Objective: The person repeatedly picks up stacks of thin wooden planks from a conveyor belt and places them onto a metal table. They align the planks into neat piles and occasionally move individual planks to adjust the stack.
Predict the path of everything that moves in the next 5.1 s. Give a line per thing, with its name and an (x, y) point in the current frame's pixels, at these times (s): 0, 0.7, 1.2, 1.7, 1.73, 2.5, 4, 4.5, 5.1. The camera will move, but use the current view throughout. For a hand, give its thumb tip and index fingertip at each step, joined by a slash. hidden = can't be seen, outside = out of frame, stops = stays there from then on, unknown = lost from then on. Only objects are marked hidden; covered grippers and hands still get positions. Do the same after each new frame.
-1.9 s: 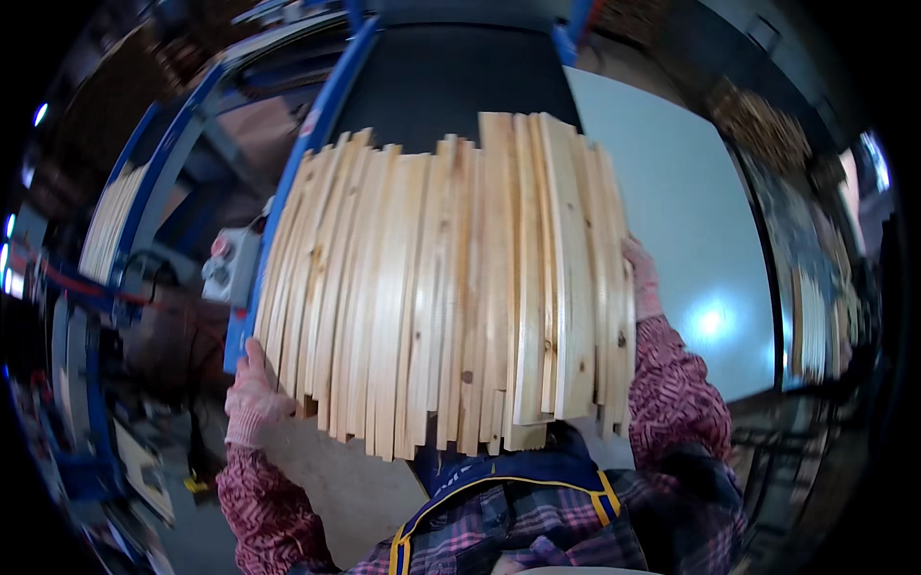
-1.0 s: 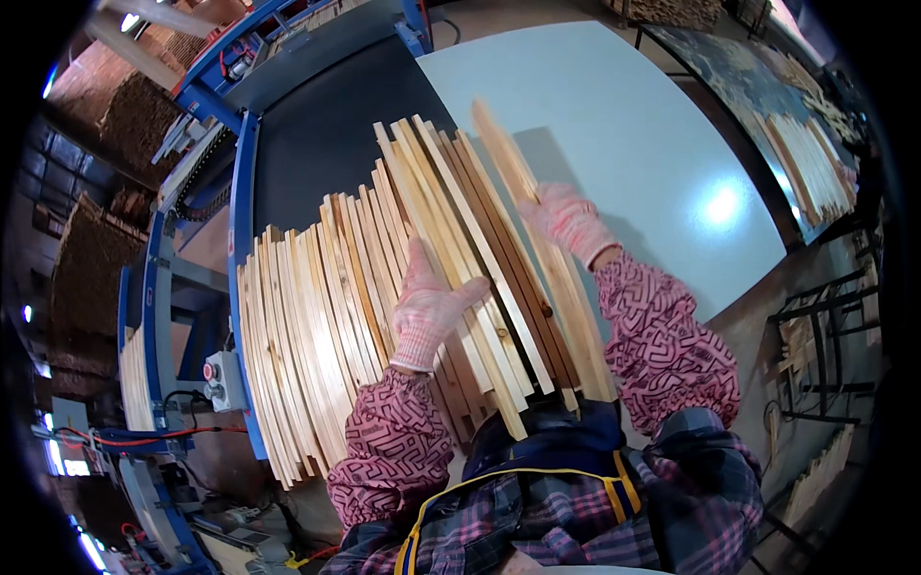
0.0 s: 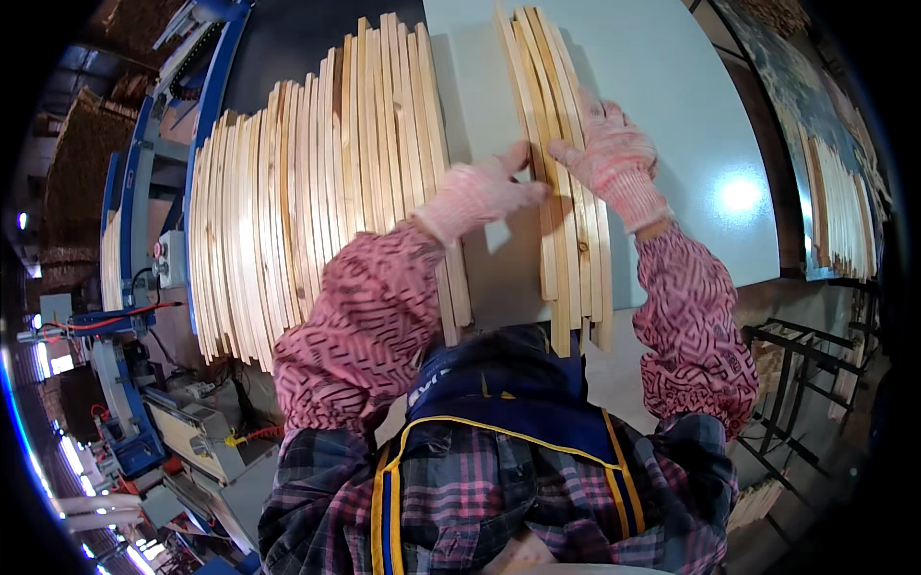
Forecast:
small bundle of wooden planks: (561, 180) (555, 171) (577, 152) (629, 169) (638, 175) (683, 149) stops
small bundle of wooden planks: hidden hidden hidden hidden hidden (879, 311) (856, 252) (867, 234) (873, 235)
wide batch of wooden planks: (838, 216) (838, 216) (838, 216) (838, 216) (838, 216) (838, 216) (764, 206) (782, 216) (799, 220)
left hand: (545, 193)/(515, 150) (216, 248)/(196, 239) (212, 225)/(190, 217) (510, 238)/(503, 198) (532, 236)/(521, 194) (807, 305)/(812, 286) (809, 211)/(796, 208) (810, 209)/(797, 217) (810, 229)/(799, 222)
right hand: (551, 135)/(587, 107) (510, 260)/(511, 218) (579, 247)/(595, 216) (602, 226)/(630, 194) (606, 236)/(635, 200) (735, 378)/(734, 373) (852, 253)/(857, 246) stops

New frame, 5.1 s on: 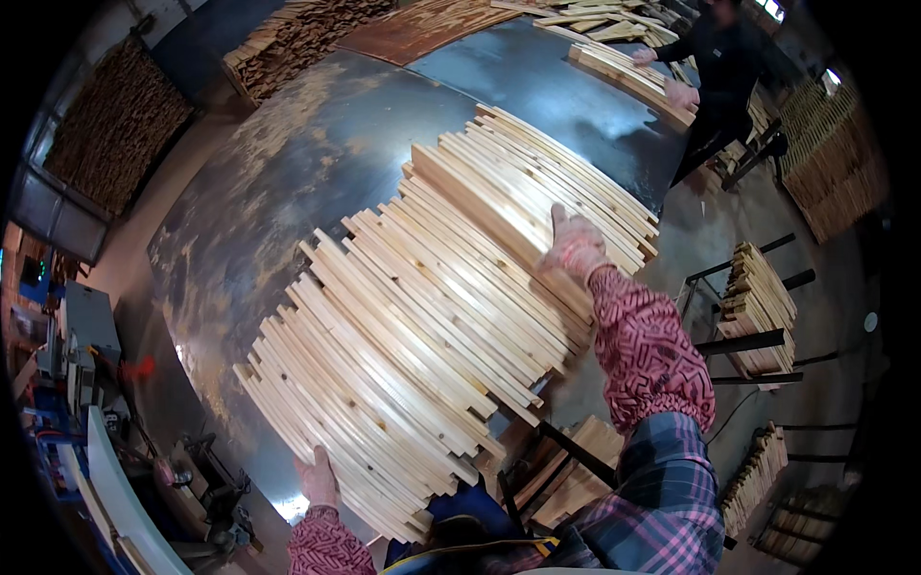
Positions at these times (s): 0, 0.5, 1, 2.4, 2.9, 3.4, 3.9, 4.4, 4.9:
small bundle of wooden planks: (497, 227) (316, 554) outside (151, 574) hidden hidden hidden hidden hidden
wide batch of wooden planks: (381, 367) (361, 414) (361, 414) (361, 414) (361, 414) (361, 407) (366, 387) (375, 381) (384, 372)
left hand: (322, 450)/(300, 459) (430, 446)/(456, 379) (302, 518)/(253, 468) (171, 563)/(152, 560) (316, 490)/(297, 467) (347, 462)/(335, 445) (372, 460)/(342, 444) (326, 442)/(312, 443) (330, 446)/(298, 456)
right hand: (545, 269)/(564, 218) (496, 424)/(472, 380) (460, 426)/(474, 375) (305, 565)/(305, 544) (479, 501)/(504, 483) (503, 414)/(530, 404) (462, 431)/(517, 423) (499, 454)/(506, 433) (609, 287)/(614, 294)

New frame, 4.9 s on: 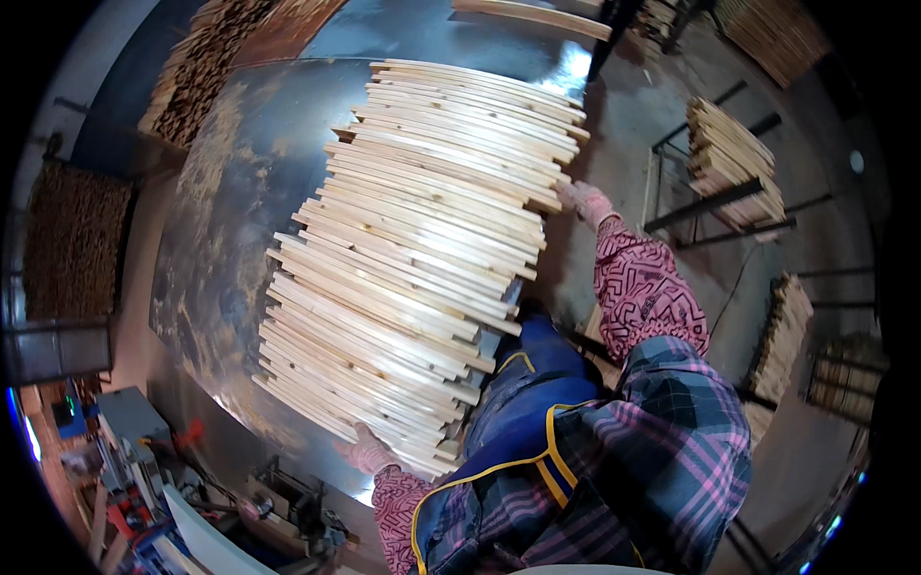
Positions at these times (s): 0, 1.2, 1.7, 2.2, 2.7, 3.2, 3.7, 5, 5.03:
pair of thin wooden planks: (453, 170) (453, 166) (437, 107) (504, 33) (512, 40) (511, 62) (516, 34) (405, 408) (400, 418)
pair of thin wooden planks: hidden hidden outside outside outside (518, 14) (517, 22) (409, 409) (404, 421)
wide batch of wooden planks: (381, 338) (377, 311) (357, 322) stops
left hand: (357, 424)/(335, 444) (426, 313)/(384, 318) (471, 230)/(428, 230) (475, 173)/(436, 166) (543, 65)/(517, 66) (532, 53)/(517, 62) (587, 88)/(562, 92) (418, 424)/(366, 419) (420, 432)/(369, 425)
right hand: (561, 184)/(571, 190) (563, 176)/(555, 182) (515, 103)/(487, 87) (554, 41)/(540, 29) (552, 55)/(548, 47) (561, 48)/(560, 43) (533, 49)/(533, 41) (422, 316)/(396, 314) (416, 326)/(392, 324)

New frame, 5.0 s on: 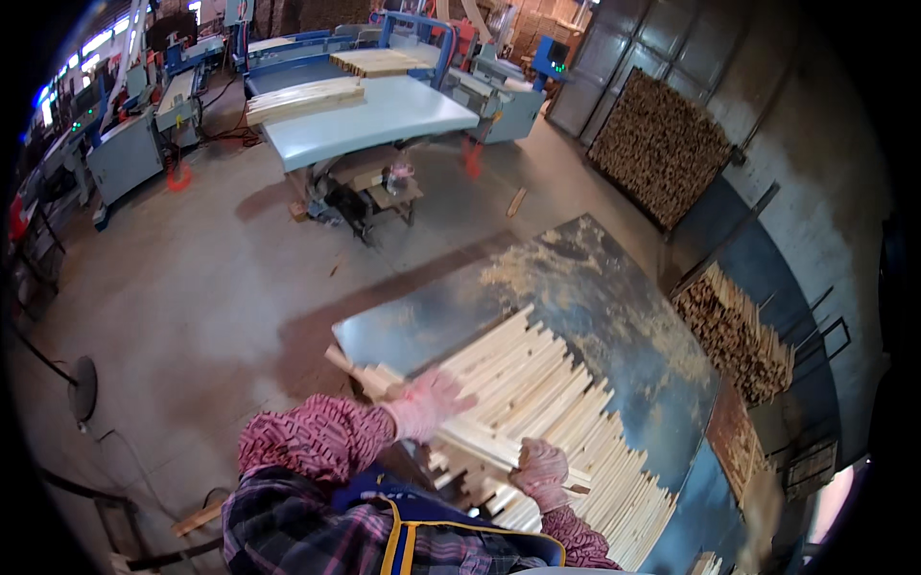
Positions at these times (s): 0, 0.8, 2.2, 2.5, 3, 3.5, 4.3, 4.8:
pair of thin wooden planks: (460, 424) (318, 190) (291, 79) stops
pair of thin wooden planks: (468, 433) (323, 204) (290, 79) stops
wide batch of wooden planks: (525, 388) (525, 388) (525, 388) (525, 388) (473, 412) (460, 389) (376, 370) (324, 212)
left hand: (444, 435)/(473, 400) (293, 259)/(284, 240) (329, 168)/(339, 145) (386, 325)/(404, 306) (438, 382)/(436, 379) (439, 356)/(442, 343) (367, 327)/(384, 331) (249, 174)/(273, 164)
right hand: (515, 469)/(525, 453) (418, 366)/(437, 355) (305, 364)/(311, 374) (381, 472)/(398, 490) (470, 505)/(471, 527) (427, 477)/(421, 480) (416, 427)/(415, 418) (331, 214)/(343, 215)

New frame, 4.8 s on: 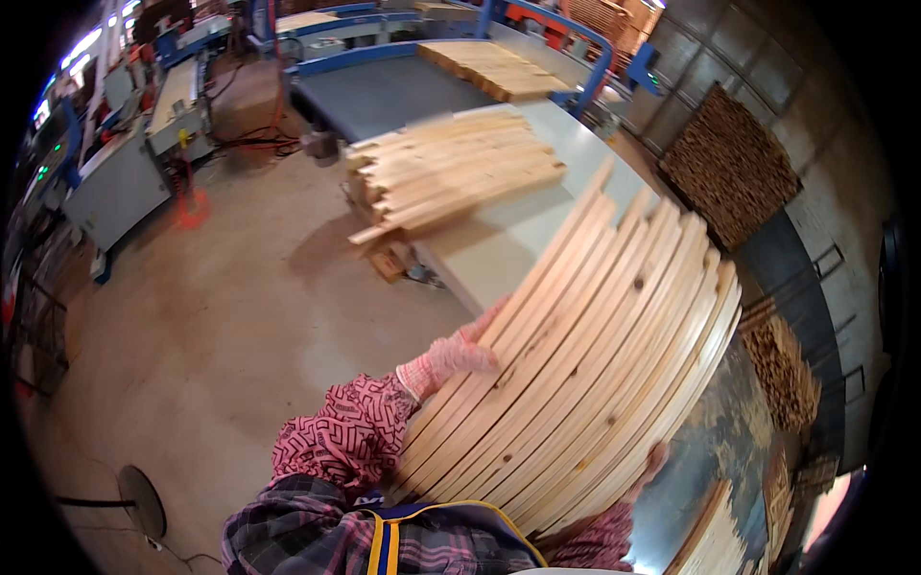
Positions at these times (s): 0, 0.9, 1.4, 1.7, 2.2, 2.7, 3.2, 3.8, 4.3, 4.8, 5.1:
small bundle of wooden planks: (439, 141) (439, 141) (439, 141) (439, 141) (439, 141) (439, 141) (439, 141) (586, 216) (592, 218) (589, 236) (587, 246)
small bundle of wooden planks: (453, 164) (453, 164) (453, 164) (453, 164) (453, 164) (453, 164) (453, 164) (612, 245) (624, 239) (618, 260) (615, 272)
pair of thin wooden planks: (463, 194) (463, 194) (463, 194) (463, 194) (463, 194) (463, 194) (463, 194) (638, 280) hidden hidden hidden
pair of thin wooden planks: (469, 204) (469, 204) (469, 204) (469, 204) (469, 204) (469, 204) (469, 204) (649, 290) hidden hidden hidden
wide batch of wooden planks: (576, 367) (260, 141) (354, 96) (404, 111) (473, 170) (480, 182) (487, 176) (504, 188) (509, 205) (497, 173) (497, 173)
left hand: (491, 361)/(505, 306) (176, 255)/(197, 222) (254, 129)/(280, 123) (315, 99)/(334, 103) (433, 117)/(429, 120) (449, 124)/(459, 137) (451, 114)/(459, 132) (471, 117)/(484, 125) (469, 127)/(473, 123) (306, 58)/(305, 57) (313, 65)/(314, 66)
right hand: (660, 445)/(642, 413) (342, 129)/(330, 103) (425, 93)/(426, 88) (475, 133)/(470, 130) (544, 208)/(544, 206) (554, 216)/(549, 219) (554, 200)/(560, 212) (656, 319)/(658, 353) (663, 340)/(669, 337) (494, 206)/(505, 209) (503, 126)/(520, 132)

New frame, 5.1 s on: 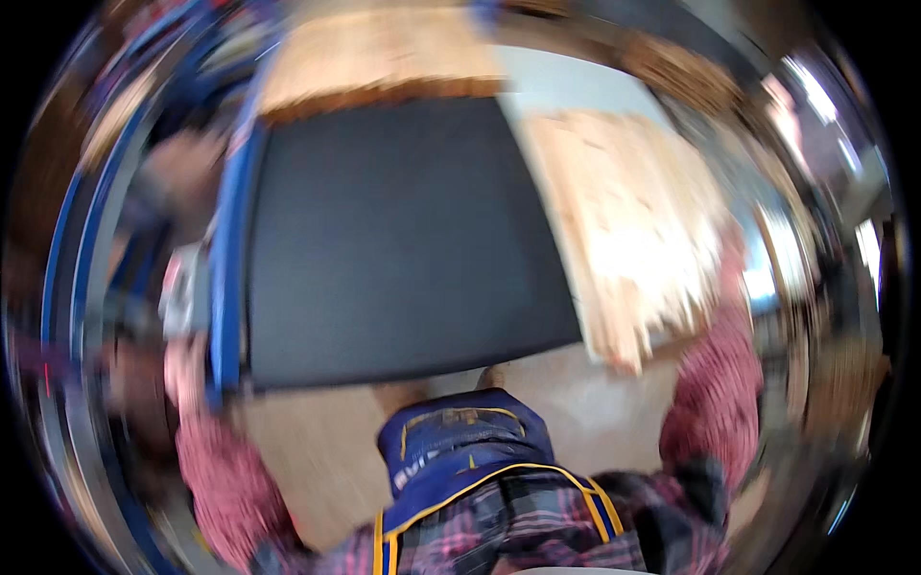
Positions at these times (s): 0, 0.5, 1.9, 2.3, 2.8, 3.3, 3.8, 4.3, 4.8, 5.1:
red marking crayon: hidden hidden (727, 292) (703, 328) (683, 337) (690, 327) (684, 267) (673, 231) hidden hidden
left hand: (207, 330)/(203, 327) (198, 331)/(197, 328) (566, 266)/(536, 223) (567, 265)/(537, 223) (569, 264)/(538, 223) (563, 264)/(536, 222) (564, 267)/(537, 224) (579, 271)/(538, 229) (579, 269)/(551, 229) (573, 263)/(538, 230)
right hand: (676, 234)/(675, 221) (440, 278)/(438, 244) (726, 296)/(723, 284) (706, 332)/(702, 323) (686, 342)/(685, 333) (694, 331)/(691, 322) (685, 267)/(684, 259) (675, 229)/(674, 227) (565, 215)/(568, 217) (577, 216)/(576, 214)

